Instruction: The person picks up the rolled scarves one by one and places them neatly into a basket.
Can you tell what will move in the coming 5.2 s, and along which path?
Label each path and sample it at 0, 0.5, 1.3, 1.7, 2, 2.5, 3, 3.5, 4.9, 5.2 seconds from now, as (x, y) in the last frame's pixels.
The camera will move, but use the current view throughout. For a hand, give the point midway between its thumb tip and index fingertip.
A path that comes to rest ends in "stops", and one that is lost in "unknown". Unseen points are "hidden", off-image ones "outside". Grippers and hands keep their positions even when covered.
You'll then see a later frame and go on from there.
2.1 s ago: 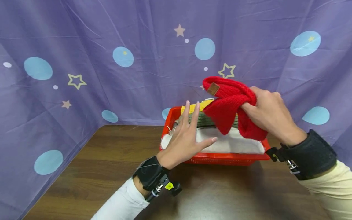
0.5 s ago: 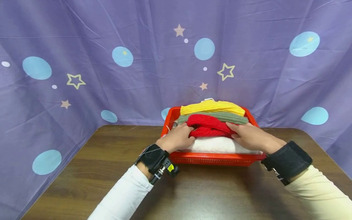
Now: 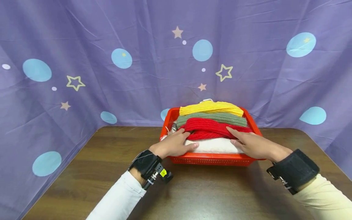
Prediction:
left hand: (191, 139) (183, 133) (182, 133) unknown
right hand: (224, 137) (230, 134) unknown

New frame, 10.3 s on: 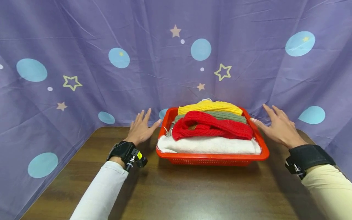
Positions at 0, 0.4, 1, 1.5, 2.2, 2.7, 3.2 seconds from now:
right hand: (254, 113) (247, 121) (237, 132) (234, 134) stops

